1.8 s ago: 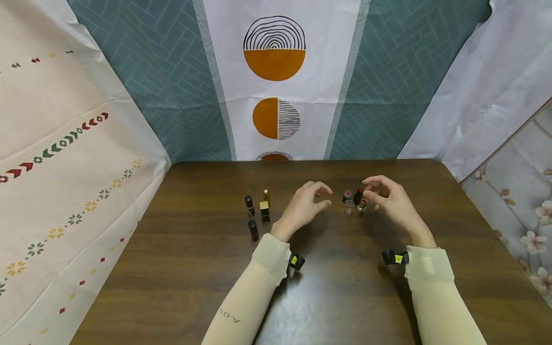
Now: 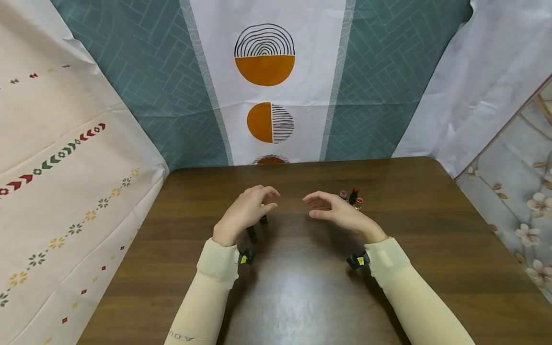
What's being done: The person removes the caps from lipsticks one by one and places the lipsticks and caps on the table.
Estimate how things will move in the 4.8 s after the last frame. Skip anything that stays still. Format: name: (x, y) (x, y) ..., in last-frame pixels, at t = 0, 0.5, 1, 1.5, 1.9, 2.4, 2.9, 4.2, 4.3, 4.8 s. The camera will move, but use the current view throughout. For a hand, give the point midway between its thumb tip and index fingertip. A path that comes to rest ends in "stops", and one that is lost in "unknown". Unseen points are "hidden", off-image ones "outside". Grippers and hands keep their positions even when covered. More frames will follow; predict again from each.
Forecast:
square black and gold lipstick cap: (261, 208) (261, 208) (261, 208) (262, 208) (262, 210) (265, 206) (272, 205) (287, 193) (287, 193) (292, 195)
square black and gold lipstick: (263, 220) (263, 220) (263, 220) (263, 220) (266, 219) (272, 216) (279, 211) (295, 203) (295, 203) (301, 205)
left hand: (276, 203) (271, 208) (269, 211) (266, 212) (265, 211) (269, 207) (275, 204) (291, 192) (292, 193) (298, 196)
right hand: (304, 207) (296, 208) (289, 209) (284, 212) (283, 213) (278, 213) (277, 209) (292, 200) (292, 201) (299, 204)

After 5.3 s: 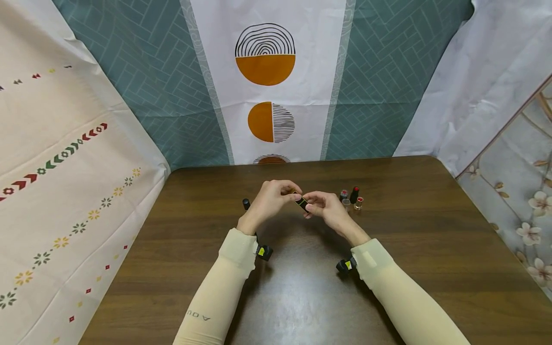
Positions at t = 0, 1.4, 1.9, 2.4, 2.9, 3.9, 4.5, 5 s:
square black and gold lipstick cap: (295, 196) (289, 194) (289, 184) (293, 185) (301, 186) (321, 192) (344, 205) (349, 217)
square black and gold lipstick: (304, 205) (306, 205) (310, 199) (315, 193) (326, 186) (347, 188) (366, 205) (365, 218)
left hand: (299, 195) (293, 191) (292, 181) (297, 182) (305, 184) (327, 191) (350, 208) (355, 219)
right hand: (301, 204) (306, 205) (309, 201) (316, 194) (325, 187) (345, 190) (365, 210) (365, 221)

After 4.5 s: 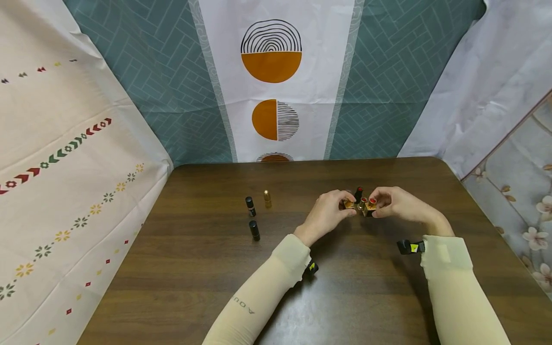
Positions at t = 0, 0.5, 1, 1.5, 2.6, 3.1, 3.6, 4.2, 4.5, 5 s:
square black and gold lipstick cap: (348, 205) (353, 218) (352, 222) stops
square black and gold lipstick: (371, 206) (370, 219) stops
left hand: (354, 208) (359, 219) (357, 223) (358, 224) (325, 199) (311, 192) (294, 192) (265, 216) (261, 223) (257, 229)
right hand: (369, 211) (369, 222) (364, 225) (364, 224) (344, 190) (332, 191) (323, 195) (313, 203) (305, 210) (296, 214)

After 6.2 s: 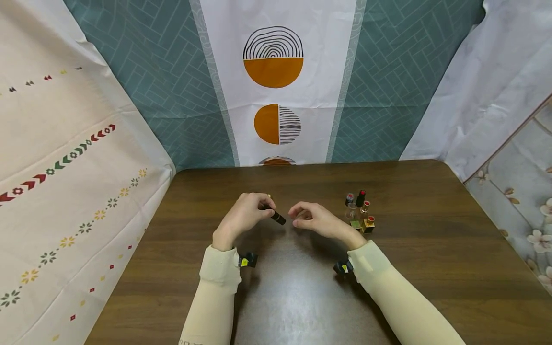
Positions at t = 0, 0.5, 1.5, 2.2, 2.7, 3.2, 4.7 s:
round black lipstick cap: (274, 215) (280, 212) (286, 209) (292, 204) (297, 200) (298, 199) (303, 201)
slim black lipstick with gold tube: (282, 221) (288, 218) (295, 213) (304, 208) (309, 203) (311, 201) (315, 202)
left hand: (272, 212) (277, 209) (285, 207) (290, 203) (294, 199) (294, 199) (298, 200)
right hand: (288, 219) (286, 217) (290, 213) (298, 209) (302, 203) (304, 202) (309, 202)

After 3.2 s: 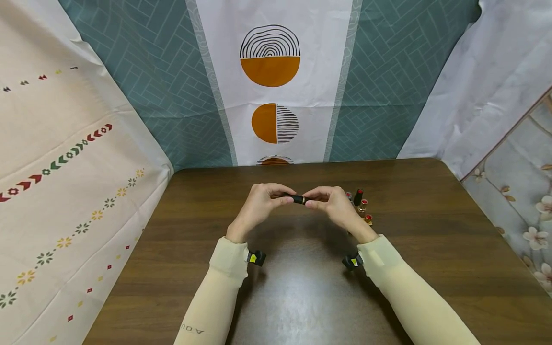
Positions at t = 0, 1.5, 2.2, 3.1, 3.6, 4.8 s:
round black lipstick cap: (296, 198) (300, 200) (300, 200) (301, 196) (302, 196) (297, 187)
slim black lipstick with gold tube: (308, 200) (312, 201) (312, 201) (313, 196) (314, 196) (320, 188)
right hand: (301, 201) (306, 201) (307, 201) (306, 195) (307, 196) (323, 187)

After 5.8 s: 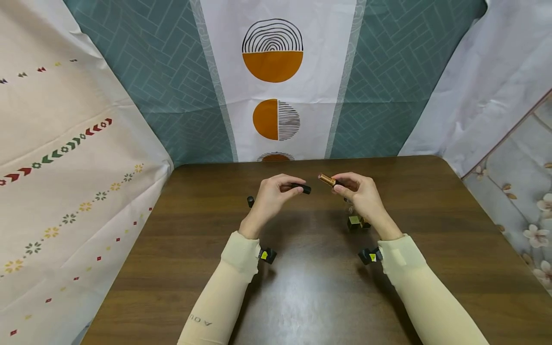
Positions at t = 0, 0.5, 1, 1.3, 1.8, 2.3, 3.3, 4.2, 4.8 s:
round black lipstick cap: (303, 188) (308, 187) (312, 188) (313, 188) (312, 191) (313, 193) (314, 193) (315, 197) (315, 197)
slim black lipstick with gold tube: (331, 181) (334, 182) (335, 180) (333, 180) (330, 181) (327, 185) (326, 192) (327, 195) (326, 199)
left hand: (302, 187) (307, 186) (314, 184) (316, 184) (314, 188) (315, 189) (318, 193) (318, 193) (303, 185)
right hand: (332, 184) (334, 184) (335, 184) (333, 184) (328, 183) (326, 188) (325, 196) (323, 194) (317, 181)

